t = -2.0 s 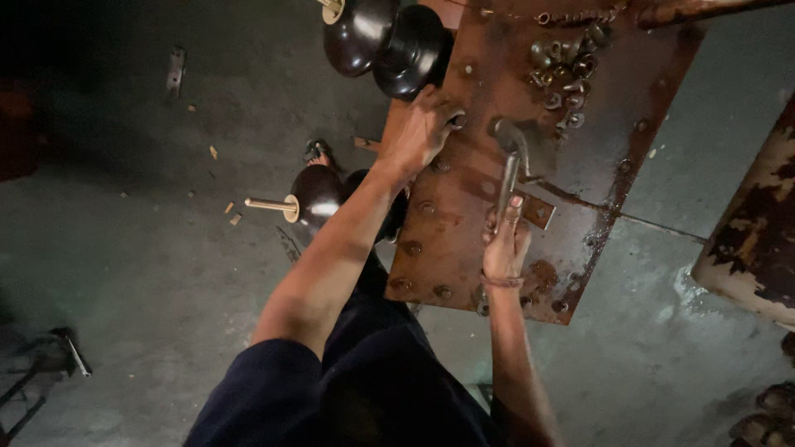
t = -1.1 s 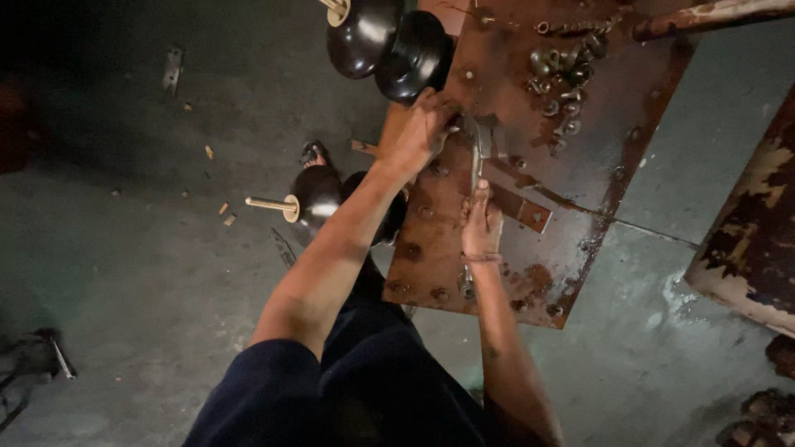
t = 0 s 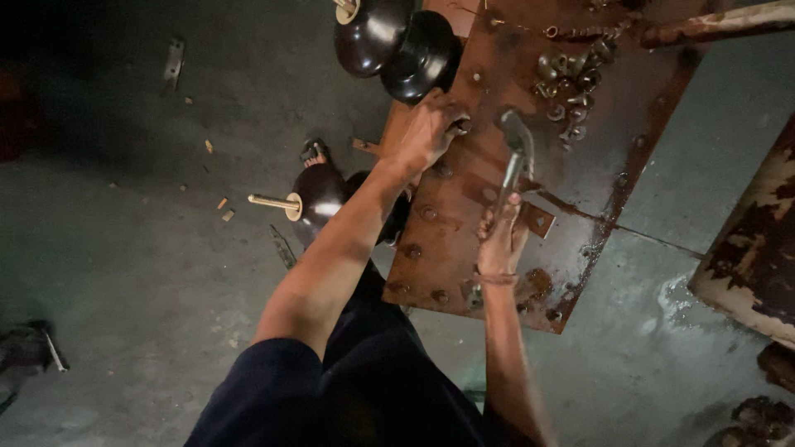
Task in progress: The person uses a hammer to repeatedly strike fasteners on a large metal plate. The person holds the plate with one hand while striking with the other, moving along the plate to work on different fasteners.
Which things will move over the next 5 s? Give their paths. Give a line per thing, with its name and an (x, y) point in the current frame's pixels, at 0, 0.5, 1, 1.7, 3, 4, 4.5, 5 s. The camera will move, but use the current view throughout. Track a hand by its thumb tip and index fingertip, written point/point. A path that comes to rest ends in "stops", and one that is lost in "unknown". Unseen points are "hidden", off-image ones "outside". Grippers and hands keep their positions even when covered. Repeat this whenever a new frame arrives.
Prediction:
steel claw hammer: (509, 184) (500, 180) (511, 178) (497, 173) (567, 185) (541, 174) (531, 177) (511, 186)
left hand: (461, 131)/(466, 113) (459, 133)/(462, 116) (451, 140)/(456, 115) (461, 124)/(465, 110) (465, 122)/(464, 110) (462, 120)/(464, 112) (456, 127)/(459, 117) (447, 125)/(453, 103)
right hand: (507, 198)/(483, 208) (511, 191)/(483, 207) (517, 192)/(493, 202) (507, 180)/(486, 205) (564, 206)/(522, 208) (548, 185)/(516, 200) (540, 194)/(509, 212) (533, 192)/(497, 212)

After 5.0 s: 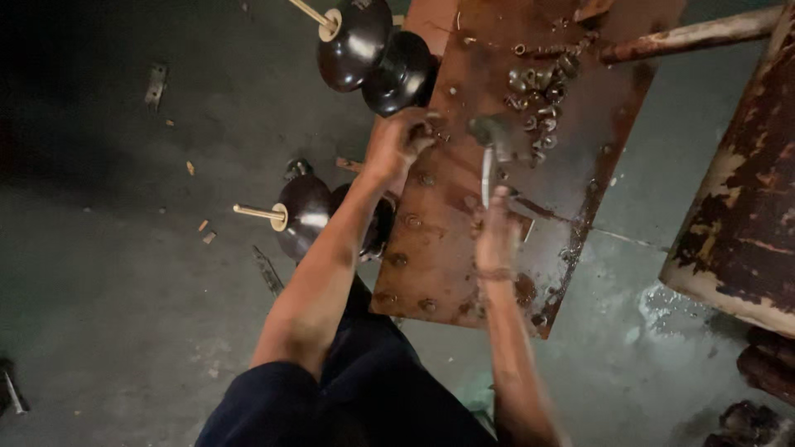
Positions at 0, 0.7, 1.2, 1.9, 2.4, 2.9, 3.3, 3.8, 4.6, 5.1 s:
steel claw hammer: (488, 192) (477, 248) (458, 255) (455, 251) (454, 250) (457, 250) (459, 250) stops
small metal nut: (435, 130) hidden hidden hidden (456, 93) (460, 99) (450, 97) (453, 96) stops
left hand: (426, 138)/(430, 118) (421, 139)/(425, 137) (429, 219)/(428, 213) (463, 114)/(470, 98) (438, 104)/(449, 90) (439, 112)/(452, 97) (441, 113)/(443, 93) (443, 111)/(449, 85) (442, 106)/(455, 84) (433, 110)/(440, 87)
right hand: (509, 197)/(477, 219) (483, 253)/(472, 279) (449, 256)/(460, 272) (447, 249)/(462, 267) (447, 249)/(460, 266) (449, 246)/(461, 268) (450, 246)/(462, 261) (452, 246)/(463, 266) (454, 246)/(465, 264) (454, 251)/(467, 272)

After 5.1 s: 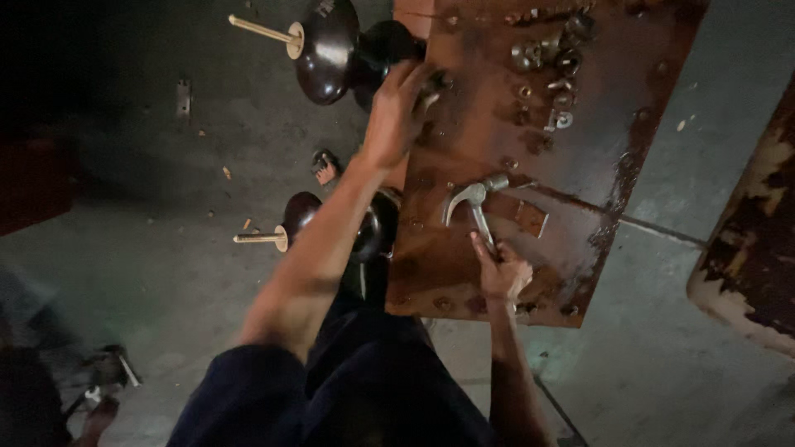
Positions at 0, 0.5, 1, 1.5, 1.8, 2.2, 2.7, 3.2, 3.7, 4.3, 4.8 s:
steel claw hammer: (487, 236) (516, 152) (526, 139) (517, 147) (511, 218) (497, 237) (495, 241) (479, 243) (469, 232) (458, 229) (462, 227)
left hand: (430, 97)/(434, 70) (489, 238)/(492, 234) (512, 202)/(516, 187) (501, 202)/(499, 196) (417, 103)/(425, 115) (432, 107)/(446, 98) (443, 113)/(455, 108) (413, 60)/(428, 22) outside (470, 155)/(474, 146) (526, 143)/(539, 130)
right hand: (476, 237)/(492, 258) (530, 163)/(501, 186) (547, 111)/(525, 131) (534, 118)/(517, 151) (502, 218)/(510, 231) (482, 232)/(500, 253) (481, 234)/(498, 259) (469, 237)/(483, 246) (459, 228)/(475, 243) (446, 224)/(466, 245) (445, 218)/(464, 223)

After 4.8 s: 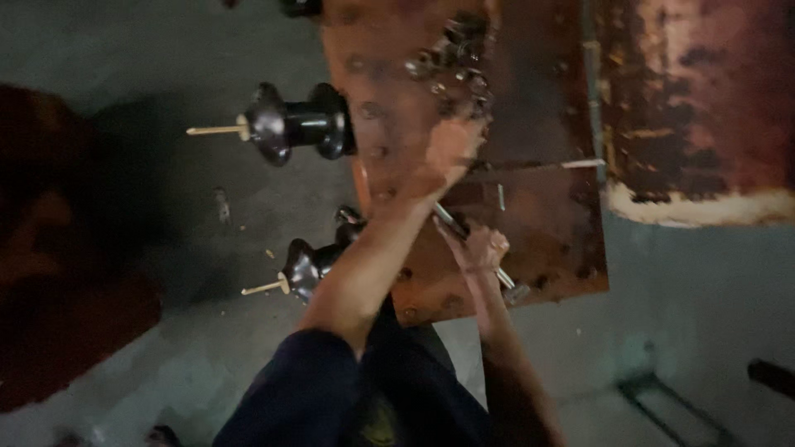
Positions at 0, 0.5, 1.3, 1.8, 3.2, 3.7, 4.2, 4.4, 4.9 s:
steel claw hammer: (457, 228) (460, 221) (482, 248) (480, 247) (471, 239) (472, 240) (469, 233) (458, 220) (431, 121)
left hand: (482, 133)/(489, 117) (349, 152)/(343, 142) (365, 78)/(365, 70) (371, 78)/(368, 56) (374, 85)/(368, 64) (375, 84)/(368, 58) (359, 122)/(344, 101) (407, 242)/(408, 230) (440, 185)/(458, 186)
right hand: (436, 226)/(460, 225) (445, 223)/(474, 234) (469, 244)/(491, 249) (466, 244)/(487, 243) (457, 234)/(475, 237) (458, 233)/(479, 247) (460, 233)/(475, 242) (458, 213)/(452, 229) (434, 90)/(426, 133)

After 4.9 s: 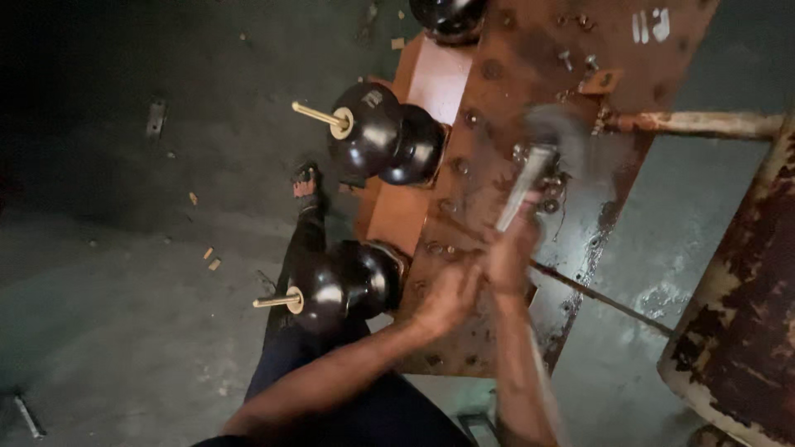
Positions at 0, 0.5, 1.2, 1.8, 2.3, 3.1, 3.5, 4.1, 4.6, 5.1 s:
steel claw hammer: (509, 211) (495, 194) (434, 310) (431, 296) (440, 285) (425, 298) (421, 304) (352, 310) (344, 237) (248, 31)
small metal nut: (472, 118) hidden hidden hidden hidden hidden hidden (447, 29) outside outside
left hand: (484, 265)/(491, 268) (467, 247)/(467, 251) (417, 124)/(423, 127) (437, 146)/(449, 140) (519, 187)/(536, 183) (521, 222)/(518, 218) (506, 250)/(515, 241) (430, 59)/(434, 67) outside outside
right hand: (544, 201)/(504, 222) (516, 181)/(490, 207) (427, 309)/(426, 320) (436, 282)/(423, 291) (445, 271)/(435, 272) (426, 287)/(429, 289) (424, 297)/(427, 296) (362, 304)/(352, 308) (348, 230)/(317, 217) (264, 15)/outside

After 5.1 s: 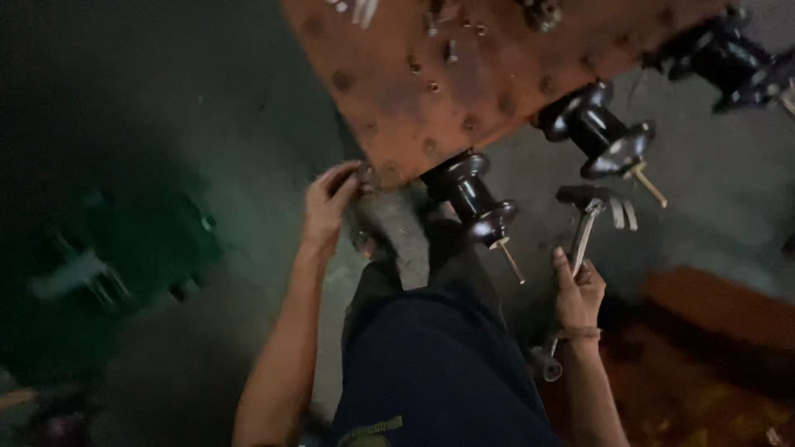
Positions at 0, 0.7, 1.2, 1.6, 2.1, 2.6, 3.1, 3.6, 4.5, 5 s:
steel claw hammer: (579, 252) (508, 308) (399, 298) (369, 303) (373, 287) (385, 269) (386, 274) (386, 274) (441, 207) (447, 210)
small metal nut: (364, 176) hidden hidden hidden (468, 159) (469, 161) stops
left hand: (355, 180)/(359, 166) (468, 145)/(469, 136) (461, 160)/(473, 151) (463, 164)/(475, 154) (459, 170)/(472, 152) (459, 172)/(476, 154) (460, 174)/(477, 155) stops
right hand: (560, 251)/(564, 278) (489, 298)/(486, 318) (387, 285)/(378, 296) (357, 287)/(345, 303) (364, 272)/(352, 291) (376, 252)/(366, 270) (373, 256)/(364, 275) (373, 256)/(363, 273) (451, 210)/(425, 211) (455, 212)/(428, 212)

